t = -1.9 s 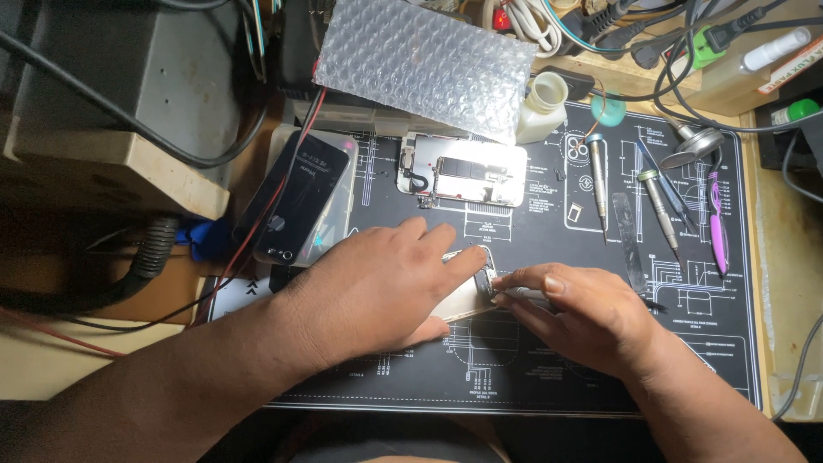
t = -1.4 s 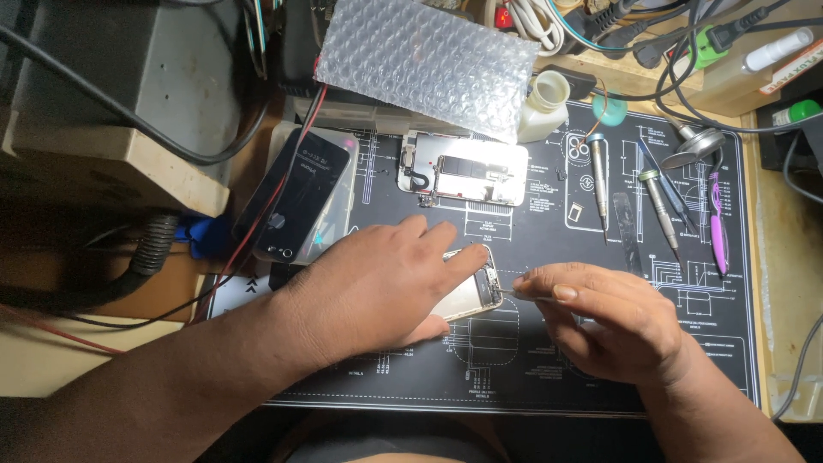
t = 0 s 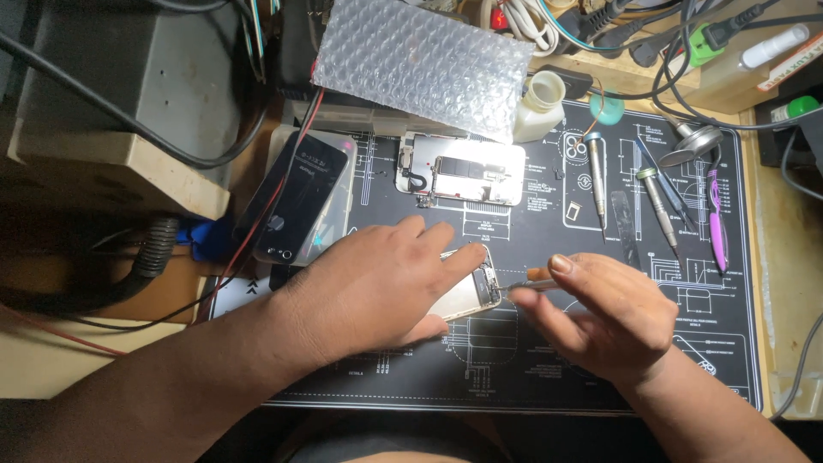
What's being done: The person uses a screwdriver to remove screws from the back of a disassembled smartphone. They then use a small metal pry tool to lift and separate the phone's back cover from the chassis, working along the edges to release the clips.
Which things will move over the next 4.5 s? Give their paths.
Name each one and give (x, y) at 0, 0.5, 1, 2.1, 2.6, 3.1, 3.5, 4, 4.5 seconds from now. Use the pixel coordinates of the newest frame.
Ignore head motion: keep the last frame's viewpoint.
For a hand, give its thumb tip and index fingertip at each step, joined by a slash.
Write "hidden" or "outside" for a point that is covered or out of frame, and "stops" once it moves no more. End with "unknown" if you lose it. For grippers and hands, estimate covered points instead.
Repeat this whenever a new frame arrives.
gold phone rear housing: (447, 291) (447, 290) (438, 293) (436, 321) (450, 317) (453, 319) (452, 318) (458, 308) (450, 306)
silver precision screwdriver with black cap: (544, 284) (543, 295) (544, 300) (643, 228) (623, 247) (626, 249) (709, 202) (672, 208) (719, 192)
left hand: (439, 333)/(460, 268) (434, 337)/(459, 269) (396, 348)/(410, 267) (410, 362)/(446, 300) (457, 357)/(475, 321) (467, 350)/(472, 329) (458, 355)/(497, 326) (477, 333)/(503, 306) (484, 317)/(522, 260)
right hand: (528, 295)/(554, 265) (536, 302)/(552, 279) (523, 319)/(561, 286) (610, 236)/(609, 232) (593, 262)/(589, 257) (594, 260)/(591, 255) (660, 202)/(662, 199) (632, 207)/(634, 205) (677, 187)/(671, 189)

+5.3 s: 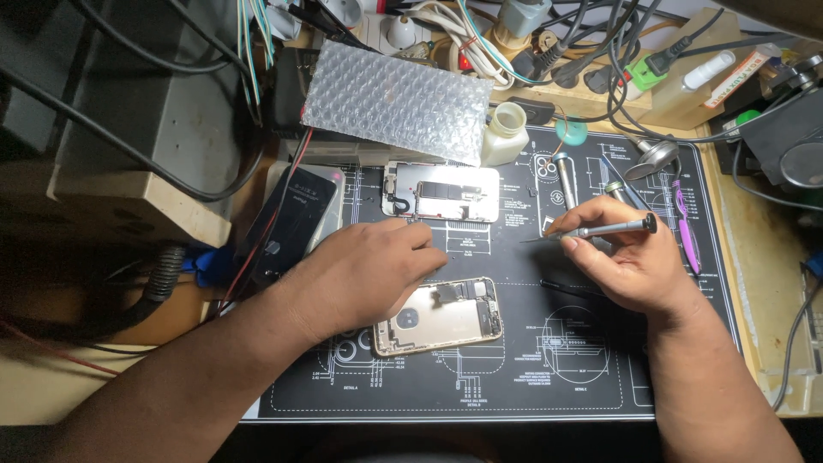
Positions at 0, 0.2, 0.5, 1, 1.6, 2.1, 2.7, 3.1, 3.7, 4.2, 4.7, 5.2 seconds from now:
silver precision screwdriver with black cap: (594, 231) (589, 234) (578, 236) (580, 250) (580, 247) (574, 244) (566, 253) (583, 229) (588, 214) (577, 223) (575, 226) (574, 230)
left hand: (407, 276)/(419, 276) (408, 271)/(454, 263) (413, 264)/(447, 246) (426, 256)/(417, 263) (428, 256)/(417, 264) (441, 294)/(436, 292) (446, 295)/(440, 298) (421, 387)/(417, 293) (416, 364)/(433, 279) (417, 363)/(430, 286) (414, 360)/(419, 289) (414, 359)/(417, 290)
right hand: (569, 240)/(562, 233) (564, 243)/(559, 233) (554, 245)/(548, 236) (547, 266)/(549, 267) (553, 257)/(547, 254) (546, 254)/(543, 260) (540, 258)/(536, 259) (569, 234)/(555, 251) (574, 221)/(568, 226) (566, 229)/(547, 240) (563, 243)/(553, 233) (556, 246)/(546, 245)

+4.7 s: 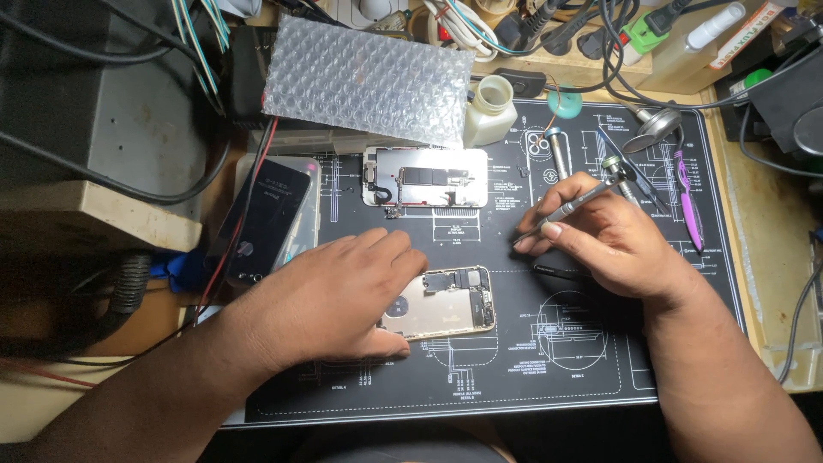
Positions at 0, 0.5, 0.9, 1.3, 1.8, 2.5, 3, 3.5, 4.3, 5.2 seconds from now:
gold phone rear housing: (432, 304) (432, 303) (432, 304) (455, 335) (447, 317) (444, 320) (459, 330) (459, 333) (449, 333) (465, 319)
silver precision screwdriver with black cap: (568, 208) (567, 212) (568, 213) (579, 208) (601, 186) (575, 269) (571, 252) stops
narrow dark phone logic board: (431, 177) (431, 177) (431, 177) (431, 177) (431, 177) (431, 177) (431, 177) (431, 177) (430, 174) (564, 258)
left hand: (403, 356)/(405, 282) (403, 355)/(403, 284) (402, 352)/(403, 286) (422, 375)/(456, 296) (416, 319)/(438, 229) (389, 349)/(417, 272) (392, 335)/(439, 268) (397, 344)/(435, 269) (379, 343)/(418, 269) (458, 362)/(448, 322)
right hand: (555, 227)/(545, 217) (548, 231)/(538, 230) (548, 232)/(539, 231) (556, 228)/(553, 216) (575, 216)/(578, 200) (593, 280)/(567, 264) (633, 198)/(635, 205) (538, 207)/(529, 194) (455, 181)/(472, 183) (596, 273)/(594, 280)

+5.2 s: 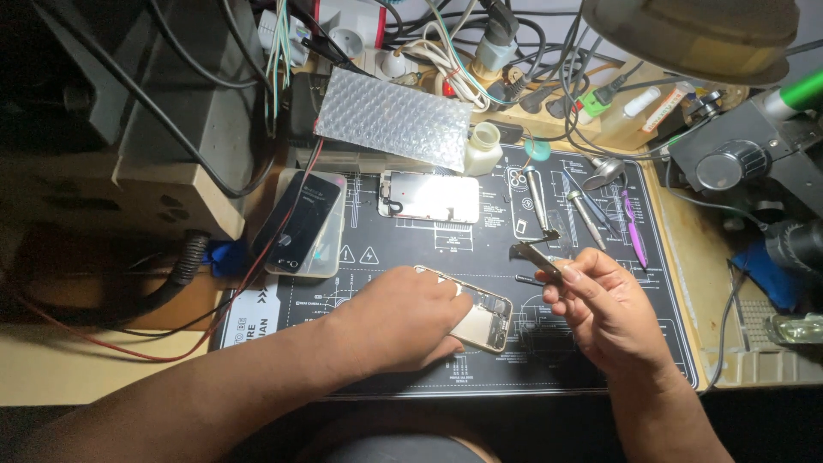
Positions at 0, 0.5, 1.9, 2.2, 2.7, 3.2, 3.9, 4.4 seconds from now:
narrow dark phone logic board: (541, 260) (476, 282) (447, 290) (447, 289) (447, 289) (452, 292) stops
left hand: (457, 345)/(449, 312) (462, 349)/(456, 321) (452, 360)/(461, 309) (452, 359)/(460, 307) (448, 358)/(457, 325) (405, 312)/(400, 322) (407, 308)/(406, 309) (407, 313)/(409, 310)
right hand: (566, 271)/(565, 277) (496, 296)/(503, 302) (462, 308)/(477, 306) (464, 311)/(456, 298) (468, 313)/(452, 304) (478, 315)/(473, 291) (484, 310)/(478, 300) (443, 309)/(433, 287)

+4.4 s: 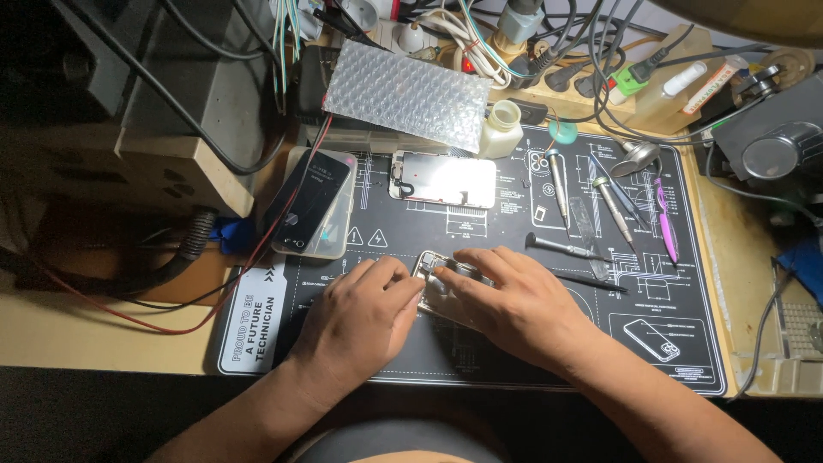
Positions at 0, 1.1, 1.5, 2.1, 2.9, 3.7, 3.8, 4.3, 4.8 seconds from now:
narrow dark phone logic board: (464, 273) (453, 270) (449, 269) (449, 270) (447, 267) stops
right hand: (450, 295)/(439, 272) (478, 292)/(451, 270) (474, 290)/(454, 273) (467, 285)/(448, 274) (460, 279)/(449, 271) (464, 281)/(446, 271) (465, 281)/(446, 270) (468, 278)/(446, 268) (454, 275)/(446, 268)

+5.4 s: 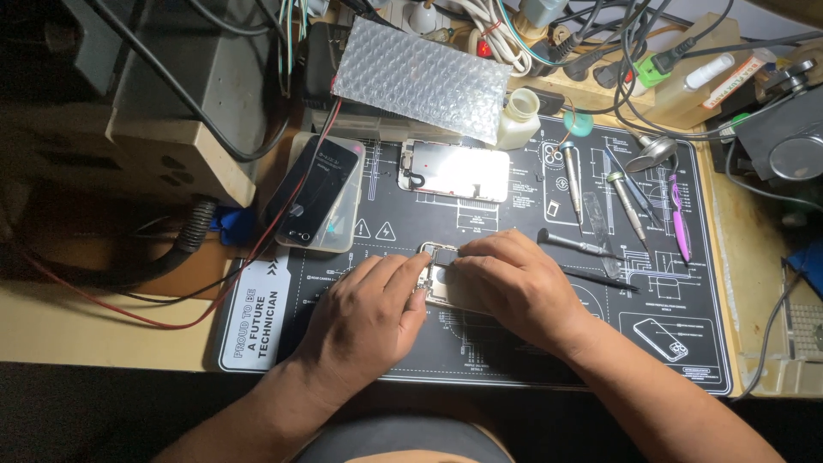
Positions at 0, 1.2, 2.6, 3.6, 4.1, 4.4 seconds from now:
narrow dark phone logic board: (454, 258) (452, 258) (477, 265) stops
left hand: (417, 292)/(429, 258) (418, 289)/(423, 259) (445, 287)/(452, 254) (454, 262)/(468, 260) (466, 309)/(465, 262) (470, 317)/(464, 268)
right hand: (469, 270)/(458, 265) (472, 274)/(449, 265) (526, 289)/(514, 278) (517, 306)/(488, 283) (519, 312)/(492, 288) (520, 310)/(497, 277)

